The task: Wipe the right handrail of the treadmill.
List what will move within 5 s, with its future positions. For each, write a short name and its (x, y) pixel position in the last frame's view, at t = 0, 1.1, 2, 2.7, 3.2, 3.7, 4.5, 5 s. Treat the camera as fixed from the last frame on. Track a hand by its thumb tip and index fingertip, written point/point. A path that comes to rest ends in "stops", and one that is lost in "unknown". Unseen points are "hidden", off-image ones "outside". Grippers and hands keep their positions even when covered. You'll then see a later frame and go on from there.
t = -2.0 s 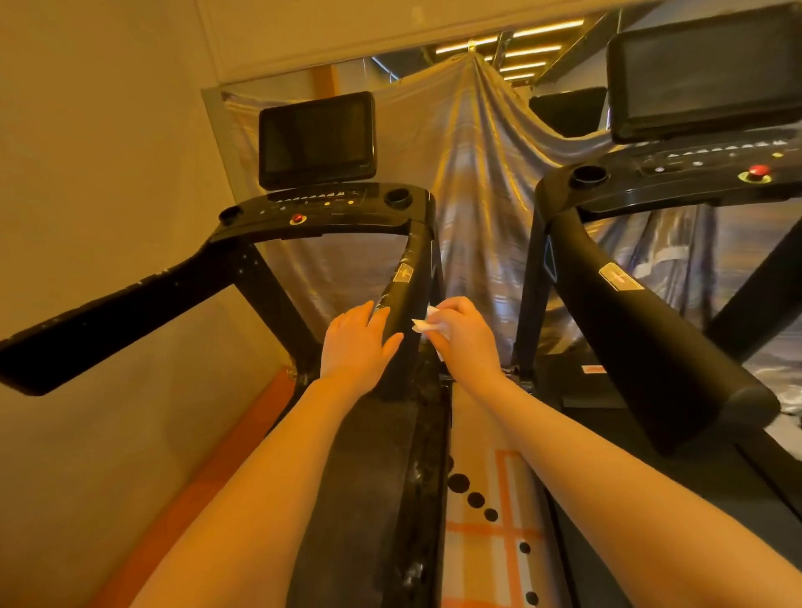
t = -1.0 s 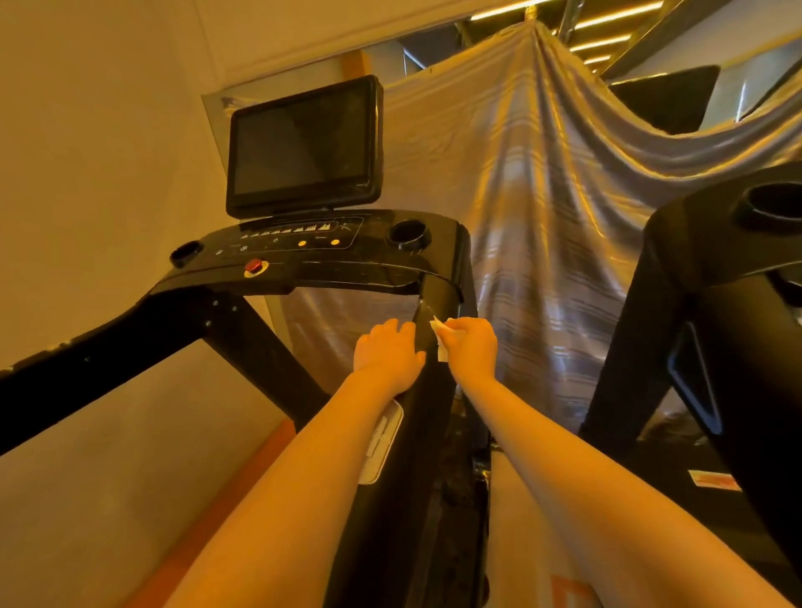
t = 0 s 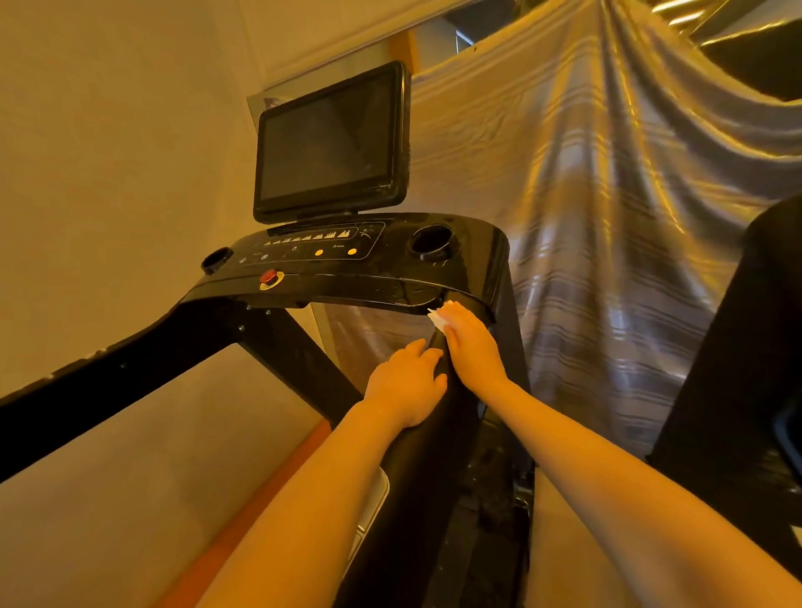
white wet wipe: (440, 320) (444, 312) (440, 326) (452, 318) (466, 335) (472, 329) (482, 351) (491, 367)
left hand: (444, 370)/(440, 345) (440, 381)/(439, 353) (440, 380)/(439, 352) (442, 381)/(438, 350) (444, 381)/(439, 350) (451, 388)/(452, 350) stops
right hand: (453, 328)/(449, 310) (443, 330)/(444, 303) (445, 351)/(437, 326) (450, 341)/(460, 308) (452, 357)/(472, 327) (462, 348)/(477, 322) (466, 363)/(484, 341) (478, 367)/(493, 356)

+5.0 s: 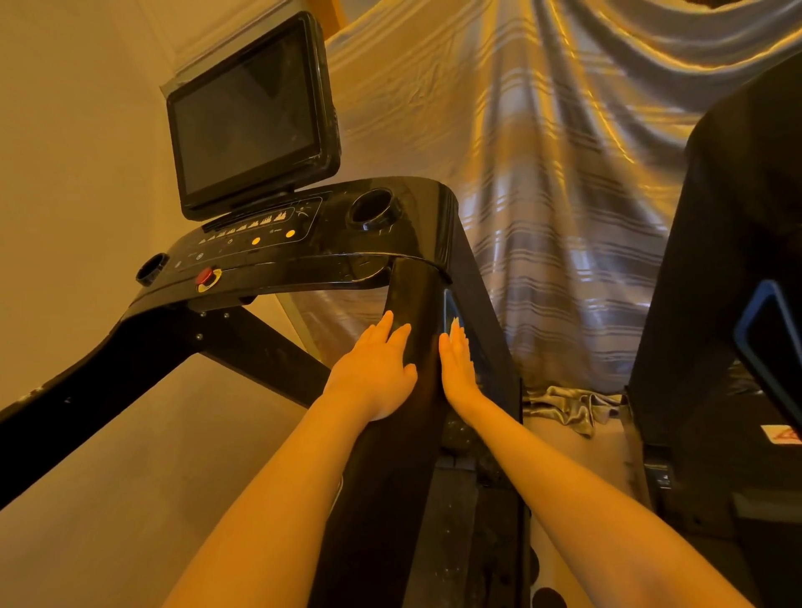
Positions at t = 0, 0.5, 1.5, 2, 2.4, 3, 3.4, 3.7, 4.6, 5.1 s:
white wet wipe: (455, 330) (454, 335) (452, 345) (454, 347) (443, 381) (425, 348) (424, 354) (411, 326) (379, 325) (382, 314)
left hand: (414, 358)/(408, 316) (414, 358)/(408, 316) (415, 359)/(408, 315) (414, 360)/(407, 318) (398, 385)/(394, 344) (390, 425)/(386, 371) (389, 425)/(387, 370) (391, 425)/(385, 369) (382, 459)/(377, 389) (383, 458)/(377, 388)
right hand: (441, 333)/(456, 318) (444, 310)/(459, 302) (438, 355)/(452, 336) (439, 352)/(455, 338) (424, 393)/(444, 372) (414, 363)/(427, 337) (408, 370)/(426, 343) (407, 349)/(415, 317) (383, 343)/(368, 325) (383, 332)/(373, 317)

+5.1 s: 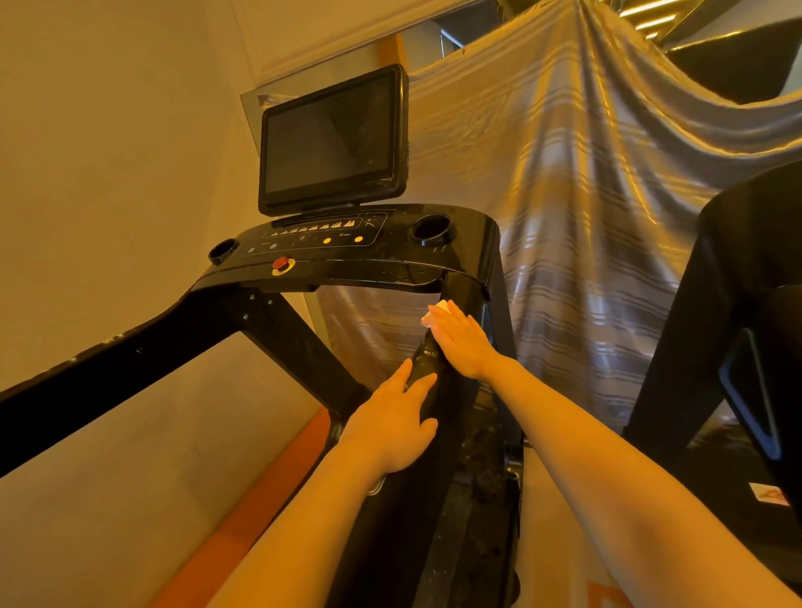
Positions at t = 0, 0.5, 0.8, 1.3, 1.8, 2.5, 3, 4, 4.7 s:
white wet wipe: (436, 313) (429, 326) (432, 340) (421, 336) (424, 338) (438, 348) (457, 357) (461, 385) (447, 395)
left hand: (437, 416)/(435, 365) (436, 416)/(435, 366) (434, 426)/(432, 371) (427, 438)/(420, 381) (427, 438)/(421, 382) (426, 437)/(420, 382) (425, 437)/(419, 382) (425, 437)/(420, 382) (417, 454)/(406, 394)
right hand: (437, 327)/(427, 315) (434, 343)/(425, 322) (437, 360)/(424, 337) (424, 349)/(412, 337) (426, 354)/(422, 334) (437, 367)/(447, 341) (447, 372)/(459, 349) (448, 393)/(466, 371) (430, 418)/(447, 383)

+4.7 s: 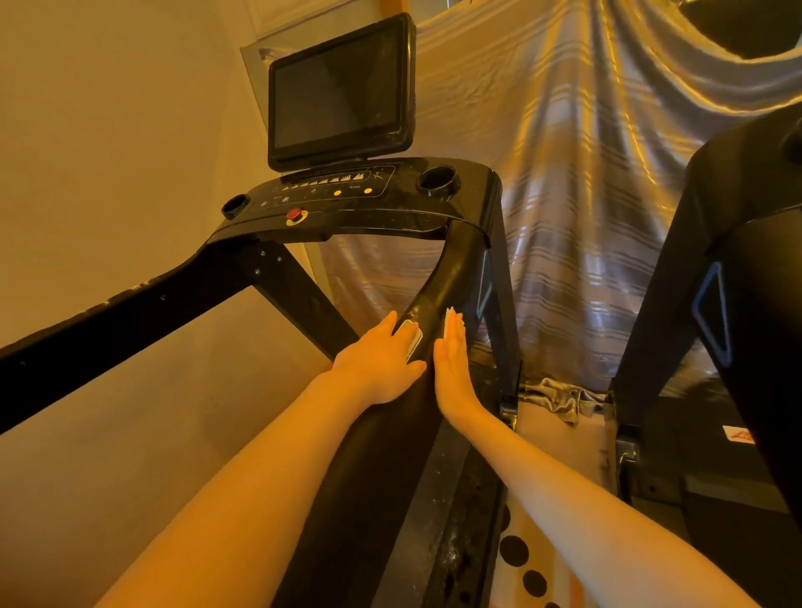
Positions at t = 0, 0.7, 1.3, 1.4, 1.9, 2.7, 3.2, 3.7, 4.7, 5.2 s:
white wet wipe: (451, 318) (410, 309) (405, 308) (410, 301) (403, 311) (432, 324) (453, 348) (458, 363) (442, 387) (443, 388)
left hand: (425, 359)/(416, 316) (408, 384)/(399, 336) (410, 386)/(400, 337) (410, 385)/(400, 337) (410, 385)/(400, 336) (409, 384)/(400, 337) (409, 384)/(400, 337) (410, 384)/(401, 338) (410, 383)/(400, 337) (388, 447)/(389, 378)
right hand: (436, 335)/(451, 309) (414, 324)/(402, 303) (412, 321)/(395, 314) (414, 315)/(400, 307) (418, 326)/(396, 308) (426, 346)/(431, 315) (437, 359)/(454, 336) (449, 365)/(461, 355) (425, 397)/(446, 372) (430, 396)/(448, 376)

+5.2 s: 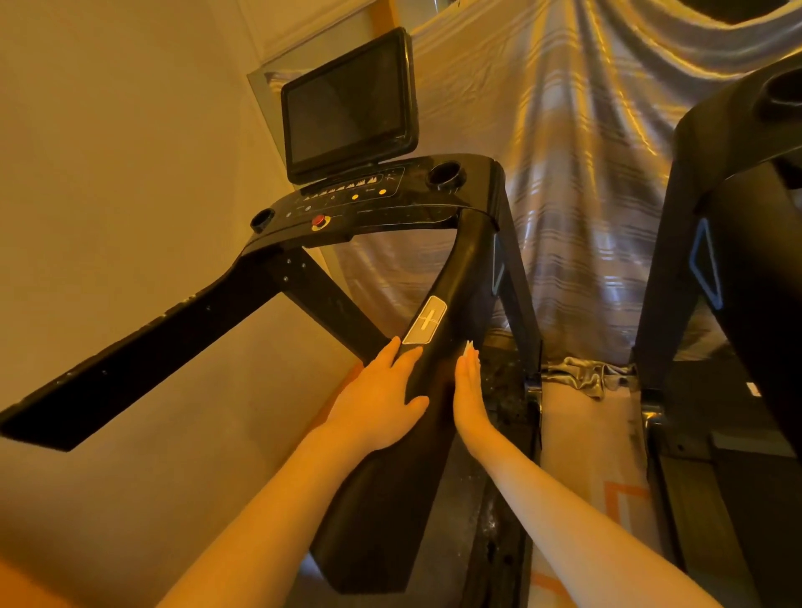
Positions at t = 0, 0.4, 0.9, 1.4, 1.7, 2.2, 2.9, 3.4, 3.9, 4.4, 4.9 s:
white wet wipe: (469, 350) (455, 368) (451, 357) (444, 341) (432, 312) (419, 310) (413, 313) (399, 330) (377, 363) (395, 370) (420, 365)
left hand: (429, 392)/(424, 340) (427, 388)/(423, 337) (425, 389)/(421, 338) (415, 420)/(409, 359) (416, 420)/(408, 358) (416, 420)/(408, 358) (416, 423)/(409, 359) (409, 435)/(399, 369) (393, 453)/(380, 389) (396, 451)/(382, 382) (420, 370)/(401, 325)
right hand: (458, 356)/(472, 341) (439, 388)/(456, 353) (433, 385)/(448, 349) (431, 368)/(444, 333) (434, 327)/(439, 298) (426, 322)/(417, 305) (416, 317)/(409, 326) (411, 335)/(393, 325) (399, 379)/(376, 357) (428, 337)/(412, 314) (427, 341)/(413, 317)

